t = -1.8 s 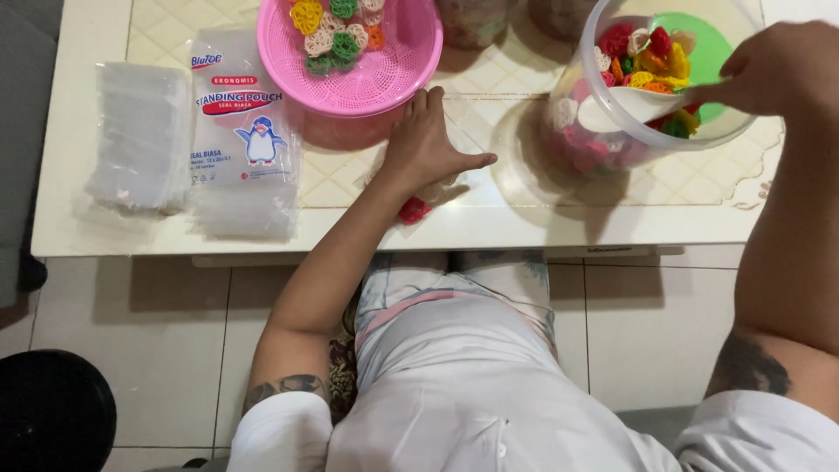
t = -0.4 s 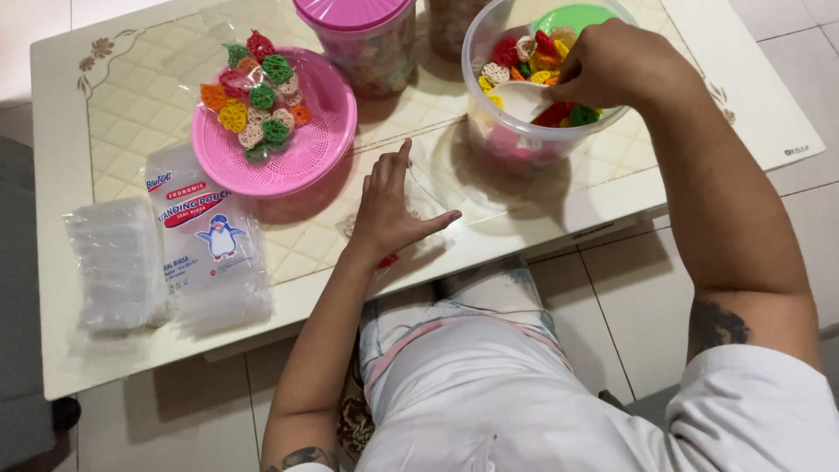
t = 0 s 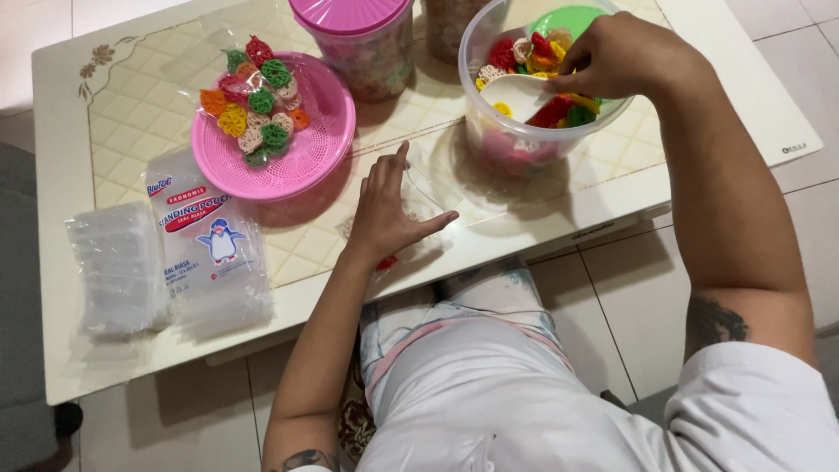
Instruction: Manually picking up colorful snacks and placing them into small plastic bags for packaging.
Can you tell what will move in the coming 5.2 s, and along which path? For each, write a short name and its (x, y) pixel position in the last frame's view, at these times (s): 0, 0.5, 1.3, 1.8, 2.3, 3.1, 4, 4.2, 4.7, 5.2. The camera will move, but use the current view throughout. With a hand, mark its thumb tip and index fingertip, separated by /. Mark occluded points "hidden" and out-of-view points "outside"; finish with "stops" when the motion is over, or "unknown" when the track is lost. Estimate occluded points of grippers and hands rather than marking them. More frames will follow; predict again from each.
white plastic spoon: (535, 92) (546, 65) (470, 148) (568, 33) (547, 92) (545, 106) (531, 84) (508, 115) (464, 162) (504, 98)
yellow lattice cracker: (502, 110) (496, 81) (410, 200) (395, 204) (396, 204) (400, 204) (396, 203) stops
red lattice cracker: hidden hidden hidden (508, 97) (508, 97) (508, 97) (472, 107) (451, 138) (416, 210) (412, 207)
left hand: (453, 218)/(409, 140) (446, 212)/(402, 137) (458, 216)/(400, 138) (446, 214)/(388, 143) (447, 214)/(390, 144) (452, 215)/(395, 144) (450, 222)/(387, 139) (452, 219)/(386, 136) (455, 221)/(390, 132) (451, 220)/(385, 137)
right hand: (551, 85)/(563, 82) (566, 62)/(588, 72) (483, 142)/(515, 148) (585, 32)/(621, 38) (557, 93)/(580, 81) (548, 109)/(560, 102) (550, 77)/(579, 90) (525, 111)/(554, 113) (483, 168)/(498, 156) (514, 97)/(551, 95)

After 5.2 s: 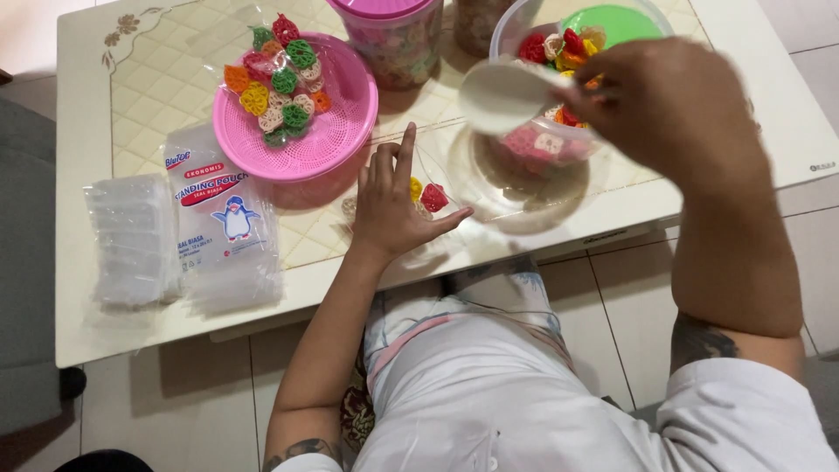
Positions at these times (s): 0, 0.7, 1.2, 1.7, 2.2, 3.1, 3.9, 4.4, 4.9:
white plastic spoon: (537, 92) (575, 94) (558, 90) (532, 111) (595, 67) (489, 150) (570, 90) stops
small clear zip pouch: (419, 212) (412, 209) (413, 208) (414, 206) (412, 209) (417, 220) (396, 206) (412, 195) (418, 207)
yellow lattice cracker: (414, 190) (405, 192) (407, 191) (408, 189) (407, 193) hidden hidden (399, 197) (398, 195)
red lattice cracker: (433, 198) (424, 192) (426, 193) (426, 189) (426, 192) (437, 201) (404, 182) (408, 163) (422, 168)
cream lattice cracker: hidden hidden hidden hidden (528, 73) (421, 195) (387, 186) (396, 182) (408, 183)
left hand: (471, 213)/(411, 125) (459, 205)/(399, 137) (460, 210)/(399, 136) (459, 205)/(404, 133) (461, 211)/(404, 129) (474, 220)/(421, 141) (441, 192)/(372, 133) (389, 140)/(380, 145) (414, 195)/(409, 186)
right hand: (549, 92)/(586, 92) (590, 95)/(612, 99) (572, 92)/(586, 93) (564, 101)/(582, 109) (614, 66)/(631, 79) (503, 141)/(521, 150) (594, 93)/(596, 84) (425, 211)/(420, 178) (398, 204)/(409, 209)

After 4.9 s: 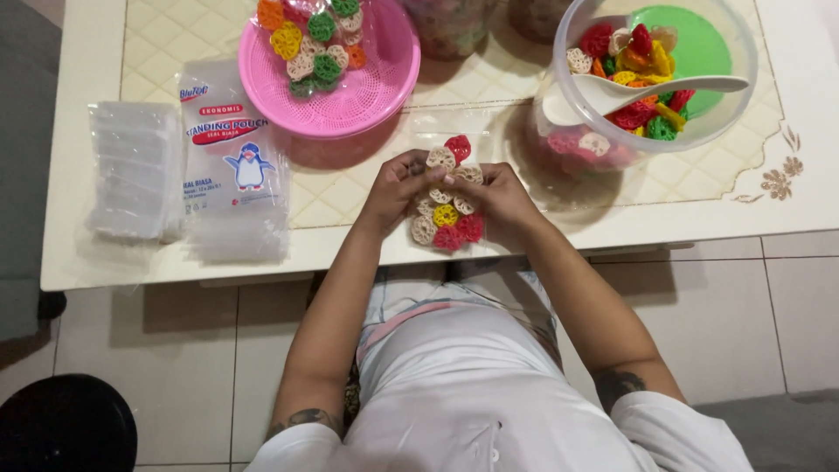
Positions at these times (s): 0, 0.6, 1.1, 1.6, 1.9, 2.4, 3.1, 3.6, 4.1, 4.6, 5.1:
small clear zip pouch: (447, 187) (443, 190) (439, 188) (439, 198) (437, 202) (439, 205) (440, 207) (436, 193) (441, 177) (429, 167) (432, 167)
yellow lattice cracker: (428, 171) (425, 169) (431, 173) (434, 182) (429, 187) (431, 187) (431, 193) (422, 188) (427, 170) (414, 160) (421, 161)
red lattice cracker: (458, 147) (456, 150) (457, 151) (459, 164) (460, 168) (462, 171) (466, 173) (456, 166) (467, 150) (446, 139) (452, 147)
cream lattice cracker: (440, 160) (437, 159) (437, 156) (432, 162) (434, 164) (434, 162) (434, 169) (420, 163) (431, 146) (418, 135) (427, 136)
left hand: (442, 173)/(439, 163) (441, 174)/(436, 149) (424, 159)/(430, 142) (437, 171)/(436, 155) (442, 174)/(435, 156) (442, 166)/(440, 154) (434, 160)/(441, 158) (423, 152)/(432, 143) (438, 184)/(435, 157) (413, 155)/(421, 142) (415, 155)/(430, 139)
right hand: (430, 181)/(440, 188) (441, 175)/(444, 173) (442, 167)/(441, 163) (431, 173)/(451, 177) (436, 176)/(440, 175) (437, 180)/(446, 172) (445, 170)/(452, 170) (435, 177)/(442, 165) (451, 188)/(459, 176) (452, 216)/(444, 151) (439, 207)/(449, 151)

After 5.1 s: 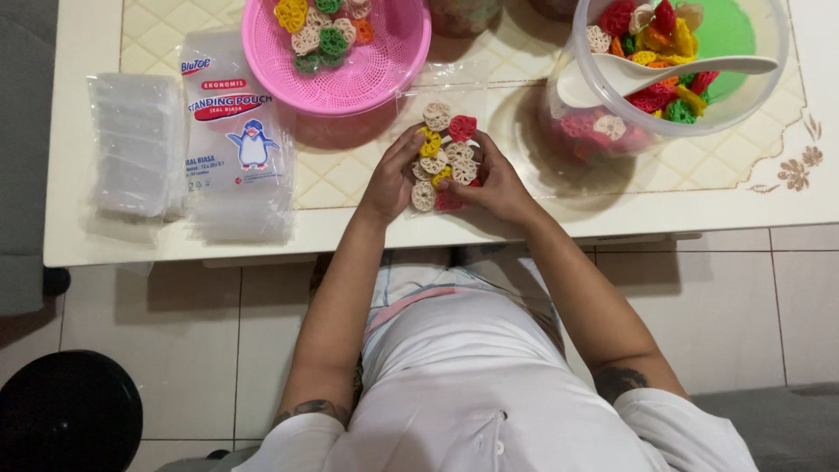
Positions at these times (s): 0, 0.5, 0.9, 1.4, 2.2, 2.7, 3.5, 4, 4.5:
white plastic spoon: (650, 75) (650, 75) (650, 75) (650, 75) (650, 75) (650, 75) (650, 75) (642, 71) outside
small clear zip pouch: (440, 148) (446, 154) (447, 155) (449, 156) (449, 155) (441, 164) (439, 177) stops
yellow lattice cracker: (429, 142) (429, 145) (430, 144) (434, 146) (436, 142) (425, 159) (421, 176) stops
red lattice cracker: (461, 127) (466, 132) (467, 132) (470, 135) (471, 134) (457, 145) (450, 154) (457, 157) (457, 157)
cream lattice cracker: (437, 115) (441, 118) (442, 119) (446, 121) (449, 118) (433, 132) (416, 145) stops
left hand: (424, 134)/(439, 119) (425, 180)/(439, 126) (440, 177)/(444, 127) (424, 186)/(444, 129) (433, 152)/(443, 130) (426, 133)/(431, 137) (435, 141)/(438, 137) (429, 138)/(438, 126) (429, 138)/(439, 124)
right hand: (446, 190)/(458, 131) (461, 157)/(454, 136) (455, 156)/(449, 140) (469, 139)/(456, 144) (469, 143)/(458, 139) (453, 149)/(440, 145) (442, 170)/(462, 147) (652, 60)/(690, 36) (838, 9)/(829, 2)

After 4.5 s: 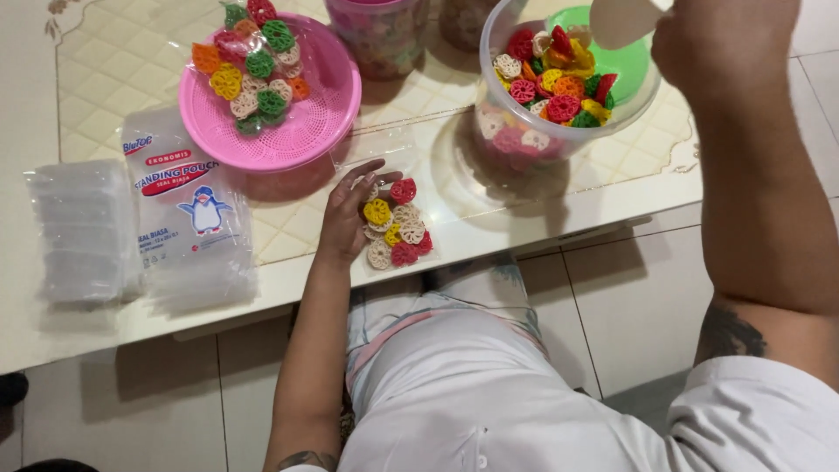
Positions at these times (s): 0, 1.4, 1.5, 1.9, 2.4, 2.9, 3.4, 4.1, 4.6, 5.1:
white plastic spoon: (636, 16) (589, 53) (588, 57) (560, 68) (540, 78) (559, 88) (574, 56) (586, 47) (580, 52) (492, 100)
red lattice cracker: (402, 190) (402, 191) (403, 191) (402, 192) (403, 190) (403, 192) (401, 190) (398, 198) (396, 204) (390, 205)
yellow lattice cracker: hidden hidden hidden hidden hidden (517, 100) (515, 65) (531, 54) (523, 62) (438, 126)
left hand: (373, 177)/(381, 163) (373, 178)/(381, 165) (373, 178)/(381, 165) (373, 178)/(381, 165) (373, 179)/(381, 165) (363, 173)/(381, 163) (335, 163)/(380, 161) (413, 173)/(323, 157) (425, 202)/(359, 139) (425, 210)/(360, 119)
right hand: (690, 17)/(682, 13) (603, 53)/(627, 63) (603, 56)/(625, 64) (570, 67)/(599, 67) (555, 78)/(580, 79) (568, 89)/(596, 91) (586, 59)/(611, 75) (600, 43)/(618, 53) (592, 50)/(621, 64) (506, 98)/(552, 111)

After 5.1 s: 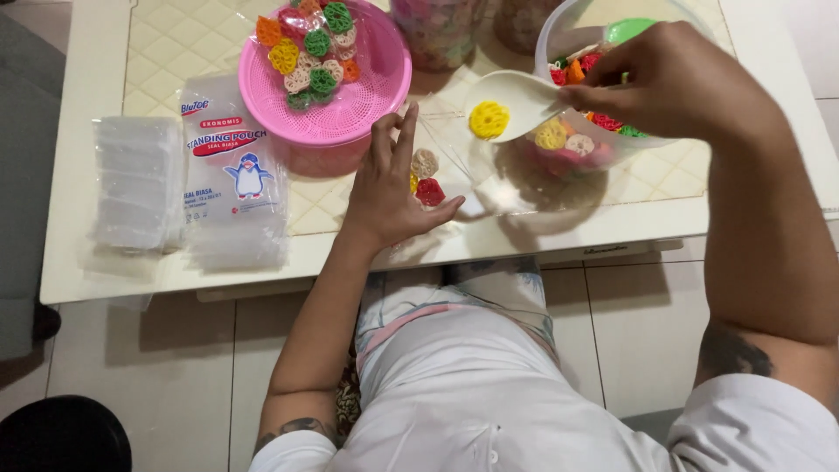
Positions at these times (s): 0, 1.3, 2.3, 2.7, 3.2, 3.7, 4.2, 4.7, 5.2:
white plastic spoon: (548, 100) (618, 97) stops
small clear zip pouch: (422, 194) (415, 193) (423, 190) (425, 197) (426, 204) (426, 202) (424, 212) stops
yellow lattice cracker: (413, 185) hidden (417, 195) (419, 203) (420, 207) (420, 205) (420, 213) stops
red lattice cracker: (430, 193) hidden (435, 176) (440, 189) (442, 192) (443, 190) (444, 199) stops
cream lattice cracker: (423, 164) hidden (402, 170) (410, 180) (408, 184) (410, 183) (409, 192) stops
yellow lattice cracker: (489, 119) (424, 169) (424, 153) (433, 162) (431, 177) (431, 176) (429, 186) stops
left hand: (462, 202)/(414, 104) (448, 183)/(381, 126) (425, 174)/(418, 163) (421, 172)/(422, 165) (409, 156)/(418, 156) (417, 151)/(417, 152) (415, 159)/(417, 159) (426, 164)/(422, 160) (427, 162)/(424, 158)
right hand: (562, 98)/(608, 117) (641, 67)/(651, 64) (417, 180)/(422, 170) (426, 173)/(430, 162) (427, 160)/(429, 157) (436, 150)/(437, 155) (429, 160)/(434, 159) stops

